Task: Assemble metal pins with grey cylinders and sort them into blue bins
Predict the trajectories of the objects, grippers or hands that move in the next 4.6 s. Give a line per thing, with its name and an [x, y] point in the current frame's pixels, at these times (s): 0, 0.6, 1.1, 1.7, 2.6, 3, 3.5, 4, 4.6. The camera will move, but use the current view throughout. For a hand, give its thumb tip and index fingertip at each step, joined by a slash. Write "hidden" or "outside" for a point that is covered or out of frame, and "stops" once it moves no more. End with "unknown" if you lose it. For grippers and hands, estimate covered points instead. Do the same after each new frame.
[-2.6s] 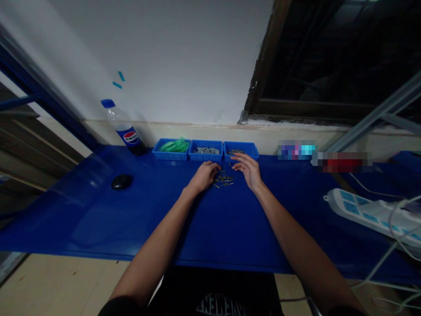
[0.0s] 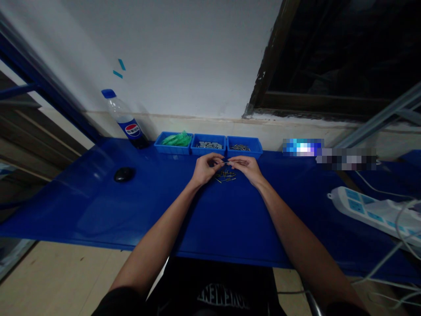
small metal pin: hidden hidden hidden hidden [232, 163] [228, 164] [244, 152] hidden hidden
left hand: [225, 164]/[224, 159] [223, 176]/[220, 174] [221, 176]/[223, 175] [234, 181]/[236, 175] [231, 163]/[231, 160] [229, 165]/[227, 161] [215, 172]/[216, 172] [217, 165]/[219, 165] [220, 167]/[221, 162]
right hand: [230, 163]/[229, 161] [238, 157]/[239, 150] [235, 164]/[233, 160] [237, 163]/[236, 163] [233, 167]/[233, 167] [230, 165]/[232, 163] [245, 156]/[245, 152] [236, 166]/[235, 163] [231, 163]/[231, 160]

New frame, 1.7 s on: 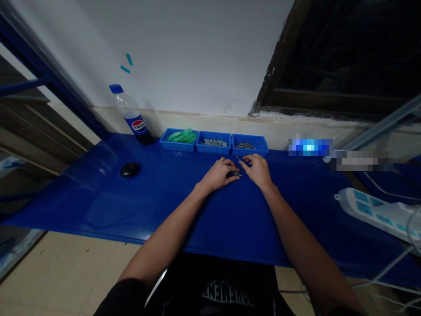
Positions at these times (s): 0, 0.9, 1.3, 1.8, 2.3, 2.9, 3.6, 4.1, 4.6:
small metal pin: hidden [237, 161] [233, 162] [249, 151] hidden hidden hidden hidden hidden
left hand: [239, 179]/[240, 173] [236, 161]/[236, 158] [234, 163]/[232, 159] [219, 169]/[220, 170] [222, 163]/[224, 163] [224, 165]/[225, 160] [214, 162]/[218, 159] [217, 166]/[219, 163] [223, 158]/[221, 159]
right hand: [241, 161]/[241, 161] [238, 165]/[238, 165] [235, 163]/[237, 161] [250, 154]/[250, 150] [241, 164]/[239, 161] [236, 161]/[236, 158] [244, 157]/[243, 150] [244, 158]/[243, 151] [242, 158]/[240, 154]

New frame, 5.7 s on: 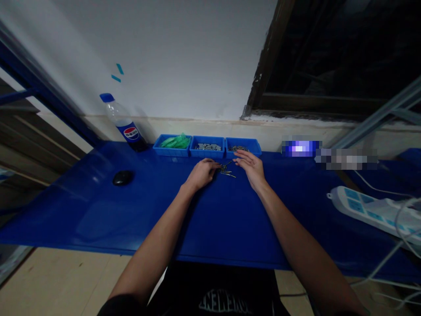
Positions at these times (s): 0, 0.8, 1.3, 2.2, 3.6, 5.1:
left hand: [215, 169]/[223, 168] [212, 166]/[220, 160] [212, 166]/[219, 163] [207, 167]/[213, 164] [214, 170]/[220, 169] [219, 165]/[220, 153]
right hand: [236, 159]/[238, 151] [237, 160]/[237, 154] [236, 161]/[236, 155] [237, 161]/[236, 157] [231, 161]/[233, 149] [229, 164]/[228, 161]

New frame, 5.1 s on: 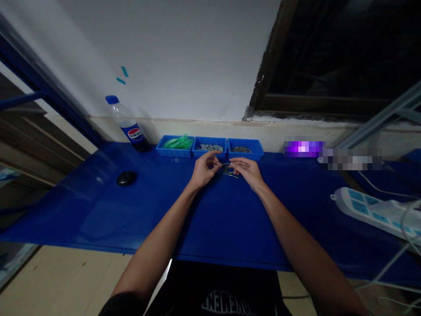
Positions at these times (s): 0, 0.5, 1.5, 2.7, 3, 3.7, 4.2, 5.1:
left hand: [221, 166]/[222, 154] [223, 167]/[225, 160] [222, 168]/[226, 167] [224, 168]/[228, 159] [224, 170]/[228, 161] [218, 168]/[225, 167] [218, 166]/[225, 163] [225, 168]/[227, 158]
right hand: [231, 165]/[230, 162] [233, 162]/[233, 159] [237, 159]/[236, 154] [229, 168]/[229, 165] [228, 169]/[229, 166] [235, 163]/[235, 154] [234, 163]/[234, 155] [232, 164]/[232, 162]

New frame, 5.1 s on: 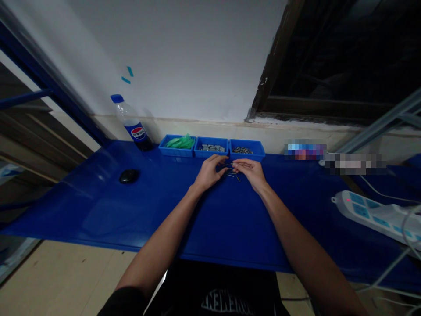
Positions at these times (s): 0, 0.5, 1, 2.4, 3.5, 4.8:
left hand: [226, 168]/[229, 159] [221, 170]/[226, 170] [223, 164]/[228, 159] [223, 172]/[230, 172] [225, 163]/[224, 157] [232, 174]/[237, 167]
right hand: [233, 164]/[234, 163] [239, 159]/[240, 155] [239, 160]/[238, 156] [238, 161]/[238, 156] [237, 165]/[234, 161] [244, 157]/[241, 157]

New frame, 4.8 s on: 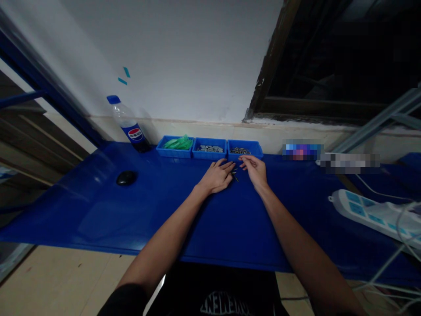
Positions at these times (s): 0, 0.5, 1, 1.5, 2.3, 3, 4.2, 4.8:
left hand: [231, 175]/[236, 167] [224, 169]/[225, 170] [223, 168]/[223, 169] [222, 171]/[227, 172] [228, 169]/[232, 158] [225, 176]/[227, 175] [228, 172]/[231, 167] [230, 175]/[234, 176]
right hand: [243, 157]/[240, 158] [242, 158]/[240, 158] [242, 158]/[238, 158] [241, 159]/[238, 159] [231, 168]/[231, 166] [239, 160]/[239, 154] [238, 160]/[239, 153] [244, 159]/[243, 155]

